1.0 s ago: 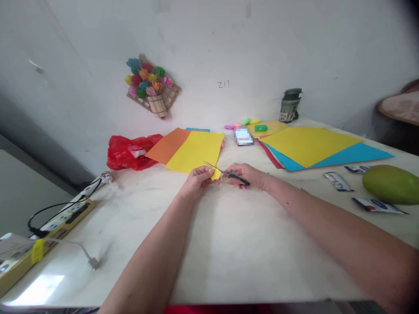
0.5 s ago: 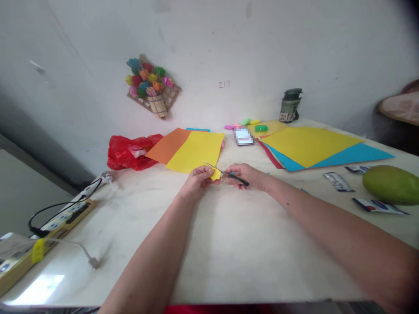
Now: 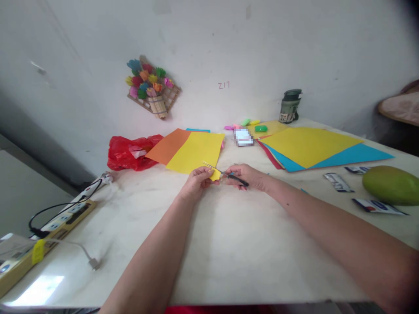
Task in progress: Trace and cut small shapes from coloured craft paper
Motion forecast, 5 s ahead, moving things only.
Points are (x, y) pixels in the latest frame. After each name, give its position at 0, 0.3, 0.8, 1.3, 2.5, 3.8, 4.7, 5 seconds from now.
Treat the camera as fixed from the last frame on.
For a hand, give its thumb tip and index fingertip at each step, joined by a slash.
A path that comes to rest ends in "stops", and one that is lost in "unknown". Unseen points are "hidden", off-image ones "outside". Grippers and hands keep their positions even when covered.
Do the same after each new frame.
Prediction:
black-handled scissors: (228, 174) (228, 175) (229, 174) (234, 167) (234, 175) (235, 179) stops
small yellow paper shape: (215, 175) (215, 175) (215, 175) (216, 174) (219, 173) (223, 179) (222, 174) (221, 175)
left hand: (213, 172)/(212, 174) (213, 172)/(213, 174) (214, 173)/(213, 175) (216, 175)/(213, 174) (214, 172)/(219, 173) (222, 178)/(221, 180) (220, 175)/(217, 178) (220, 175)/(219, 177)
right hand: (225, 182)/(224, 180) (224, 182)/(224, 181) (226, 180)/(225, 179) (230, 173)/(231, 172) (238, 179)/(238, 174) (225, 173)/(227, 176) stops

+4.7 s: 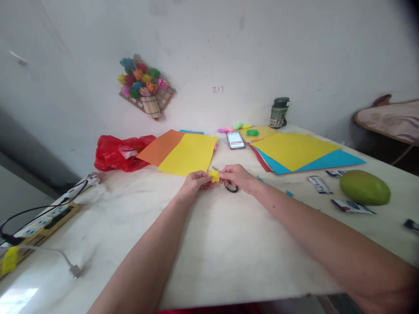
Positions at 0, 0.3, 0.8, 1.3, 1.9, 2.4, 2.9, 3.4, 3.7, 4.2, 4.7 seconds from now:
black-handled scissors: (227, 181) (227, 181) (225, 178) (226, 175) (224, 166) (222, 173) stops
small yellow paper shape: (214, 176) (213, 177) (205, 171) (203, 170) (199, 166) (204, 170) (204, 173) stops
left hand: (212, 177)/(210, 180) (212, 177)/(211, 179) (203, 169)/(202, 173) (202, 169)/(199, 172) (198, 165)/(196, 168) (204, 169)/(200, 174) (207, 171)/(198, 175) (207, 173)/(199, 176) (207, 172)/(199, 177) (207, 173)/(200, 176) (208, 173)/(203, 176)
right hand: (220, 175)/(220, 178) (219, 178)/(219, 180) (228, 177)/(228, 173) (233, 179)/(229, 174) (219, 169)/(219, 168) (219, 179)/(221, 182) stops

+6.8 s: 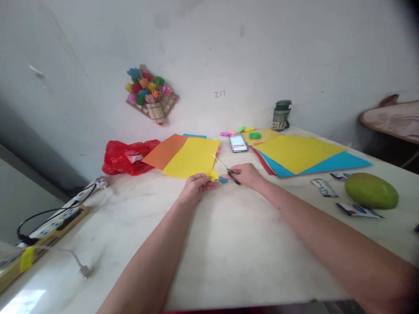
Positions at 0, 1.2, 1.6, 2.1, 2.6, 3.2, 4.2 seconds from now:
black-handled scissors: (228, 171) (223, 187) stops
small yellow paper shape: (212, 175) (218, 181) (220, 184) (213, 191) (211, 195) stops
thin yellow paper offcut: hidden (213, 178) (211, 179) (196, 178) (206, 173) stops
left hand: (211, 178)/(210, 179) (215, 180)/(217, 183) (216, 180)/(217, 185) (195, 173)/(196, 174) (201, 184)/(198, 170) (210, 191)/(202, 171) (210, 195)/(207, 192)
right hand: (225, 176)/(228, 175) (230, 181)/(225, 180) (222, 182)/(224, 183) (216, 187)/(217, 190) (223, 183)/(219, 182) (216, 199)/(212, 188) (216, 200)/(212, 186)

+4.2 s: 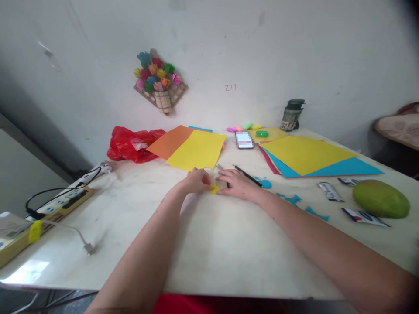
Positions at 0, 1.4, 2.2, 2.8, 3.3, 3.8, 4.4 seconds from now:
left hand: (213, 188)/(210, 185) (210, 179)/(209, 166) (211, 180)/(207, 161) (213, 197)/(211, 167) (214, 196)/(213, 164) (214, 182)/(212, 166) (214, 185)/(212, 183)
right hand: (218, 193)/(215, 180) (224, 188)/(222, 190) (221, 198)/(217, 191) (223, 190)/(218, 184) (218, 189)/(219, 190) (219, 193)/(221, 191) (221, 181)/(224, 185)

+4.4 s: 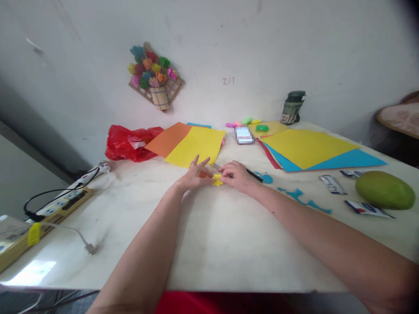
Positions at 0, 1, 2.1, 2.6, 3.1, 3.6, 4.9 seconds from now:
small yellow paper shape: (218, 180) (218, 180) (219, 182) (220, 185) (219, 186) (221, 184) (214, 168)
right hand: (221, 178)/(224, 181) (222, 177)/(225, 182) (229, 177)/(222, 178) (224, 182)/(220, 180) (223, 189)/(216, 183) (240, 150)/(237, 155) (238, 163)/(238, 162)

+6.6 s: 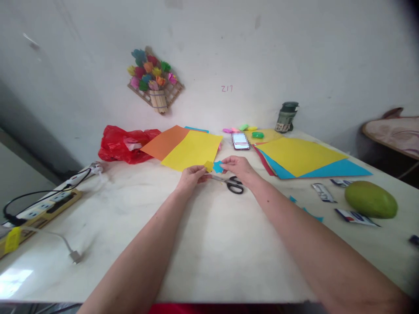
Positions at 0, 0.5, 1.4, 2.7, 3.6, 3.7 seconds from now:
small blue paper flower: (219, 167) (216, 168) (215, 172) stops
right hand: (220, 166)/(221, 164) (219, 166)/(220, 165) (216, 171)/(220, 169) stops

